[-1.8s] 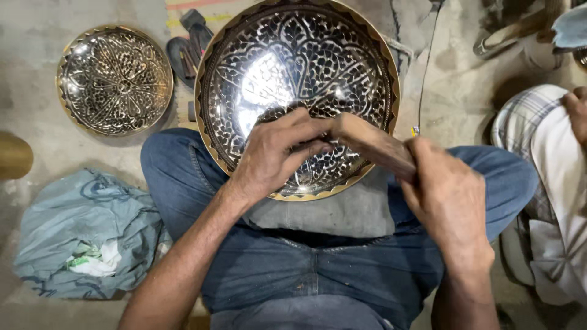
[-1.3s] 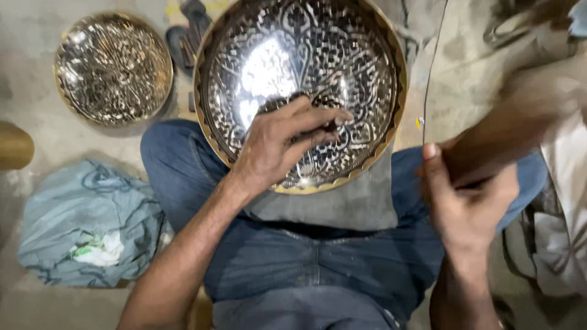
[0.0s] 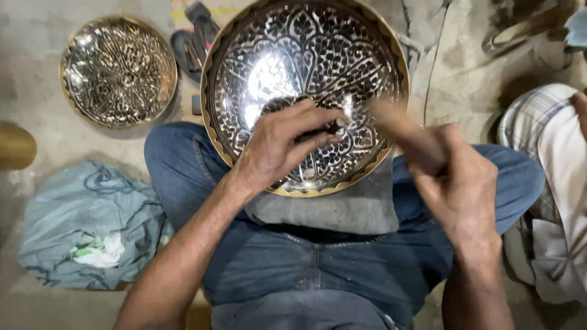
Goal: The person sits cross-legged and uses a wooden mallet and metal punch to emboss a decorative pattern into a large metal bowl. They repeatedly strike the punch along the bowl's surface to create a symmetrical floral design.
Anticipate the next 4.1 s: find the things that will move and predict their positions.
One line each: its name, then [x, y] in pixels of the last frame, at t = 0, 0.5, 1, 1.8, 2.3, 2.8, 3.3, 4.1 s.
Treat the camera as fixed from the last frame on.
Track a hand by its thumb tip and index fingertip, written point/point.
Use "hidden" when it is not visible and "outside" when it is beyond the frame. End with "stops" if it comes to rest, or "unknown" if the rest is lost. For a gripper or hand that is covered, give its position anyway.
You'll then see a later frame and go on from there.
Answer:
wooden mallet stick: [415, 142] [389, 145] [395, 140] [387, 143] [392, 137] [409, 127] stops
right hand: [413, 161]/[428, 129] [412, 167]/[421, 144] [416, 163]/[425, 135] [409, 171]/[422, 146] [409, 167]/[417, 130] [415, 149]/[431, 124] [419, 159]/[433, 131] [417, 152]/[434, 124]

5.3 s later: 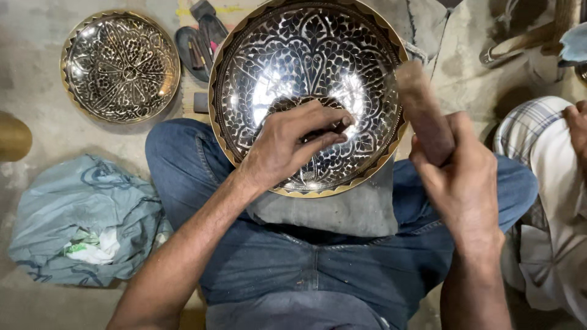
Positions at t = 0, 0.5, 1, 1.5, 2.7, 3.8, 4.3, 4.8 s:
wooden mallet stick: [428, 122] [394, 135] [398, 134] [421, 127] [431, 115] [449, 105] [446, 108] [468, 114]
small metal punch: [342, 123] [337, 128] [336, 129] [341, 125] [339, 122] [214, 112] [278, 147] [277, 143]
left hand: [338, 141]/[347, 122] [339, 143]/[345, 124] [338, 140]/[345, 122] [339, 143]/[345, 122] [332, 140]/[341, 120] [236, 114]/[214, 92] [297, 155]/[289, 136] [291, 150]/[284, 131]
right hand: [414, 146]/[438, 128] [415, 154]/[428, 137] [417, 152]/[430, 133] [416, 149]/[438, 126] [414, 144]/[442, 135] [408, 135]/[434, 114] [406, 130]/[435, 110] [409, 133]/[447, 110]

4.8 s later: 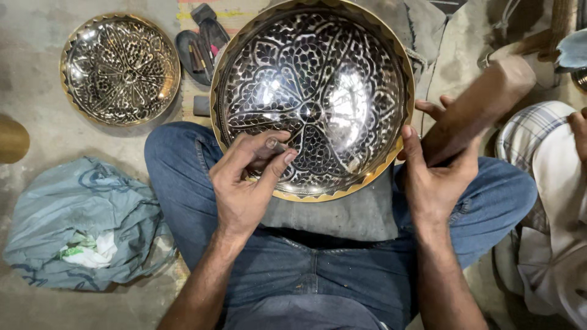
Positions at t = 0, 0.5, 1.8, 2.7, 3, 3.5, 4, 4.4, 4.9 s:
wooden mallet stick: [468, 117] [427, 120] [354, 244] [404, 155] [392, 156] [382, 153] [391, 156] [388, 159] [387, 160]
small metal punch: [277, 146] [320, 157] [280, 161] [335, 151] [333, 150] [330, 156] stops
left hand: [291, 154]/[284, 134] [337, 166]/[338, 145] [292, 171]/[288, 150] [341, 167]/[337, 142] [337, 169]/[334, 146] [339, 174]/[334, 156] [339, 172]/[340, 150] stops
right hand: [409, 136]/[446, 113] [392, 141]/[415, 120] [344, 261]/[347, 230] [402, 191]/[424, 154] [409, 194]/[417, 152] [400, 190]/[411, 158] [416, 183]/[427, 155] [411, 184]/[421, 156] [411, 190]/[419, 161]

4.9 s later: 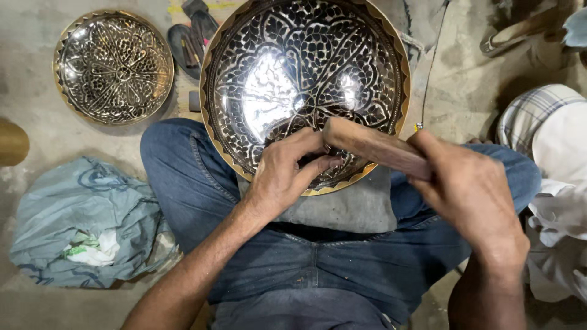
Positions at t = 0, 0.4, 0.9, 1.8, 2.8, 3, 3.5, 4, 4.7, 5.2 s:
large engraved metal bowl: [305, 91] [305, 91] [305, 91] [305, 93] [327, 75] [336, 84] [327, 88] [319, 94] stops
wooden mallet stick: [387, 151] [385, 151] [386, 153] [438, 103] [483, 60] [473, 89] [453, 107] [440, 117] [373, 176] [385, 158]
small metal punch: [327, 148] [327, 149] [326, 150] [165, 93] [219, 108] [228, 111] [219, 104] [196, 97] [309, 153] [322, 152]
left hand: [338, 162]/[336, 145] [337, 162]/[331, 147] [334, 161]/[336, 143] [188, 93]/[182, 86] [232, 113]/[234, 123] [243, 102]/[237, 107] [235, 99]/[224, 97] [212, 97]/[198, 84] [320, 162]/[319, 135] [328, 166]/[324, 144]
right hand: [411, 181]/[419, 150] [410, 177]/[421, 157] [412, 180]/[419, 155] [398, 136]/[412, 133] [427, 104]/[435, 81] [421, 117]/[430, 102] [405, 133]/[419, 118] [400, 143]/[414, 128] [396, 209]/[400, 158] [415, 194]/[420, 153]

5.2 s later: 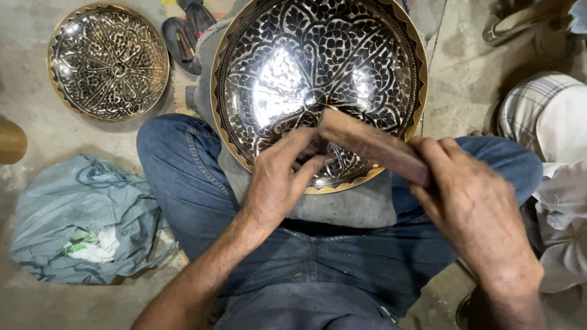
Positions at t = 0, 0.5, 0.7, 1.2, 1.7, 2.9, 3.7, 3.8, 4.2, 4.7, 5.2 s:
wooden mallet stick: [385, 151] [417, 107] [417, 124] [418, 113] [395, 149] [403, 140] [401, 145] [392, 155] [393, 155] [395, 155] [392, 147]
right hand: [415, 187]/[421, 146] [426, 156]/[440, 134] [428, 165]/[442, 148] [432, 159]/[451, 135] [430, 175]/[439, 144] [419, 178]/[434, 158] [418, 180]/[433, 158] [419, 182]/[434, 158] [419, 180]/[435, 156] [422, 186]/[435, 159] [423, 176]/[430, 143]

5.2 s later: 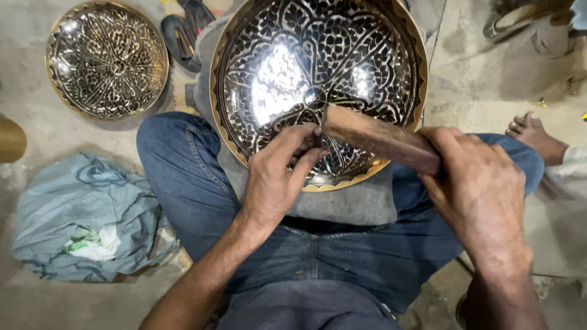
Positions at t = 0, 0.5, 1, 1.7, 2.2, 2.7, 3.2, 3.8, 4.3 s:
wooden mallet stick: [393, 144] [387, 139] [393, 145] [394, 143] [391, 147] [389, 147] [407, 127] [411, 125] [384, 152]
right hand: [423, 173]/[430, 140] [421, 157]/[436, 135] [423, 168]/[436, 143] [420, 164]/[433, 144] [418, 164]/[431, 142] [420, 172]/[434, 146] [425, 163]/[442, 134] [419, 175]/[433, 148] [412, 173]/[430, 157]

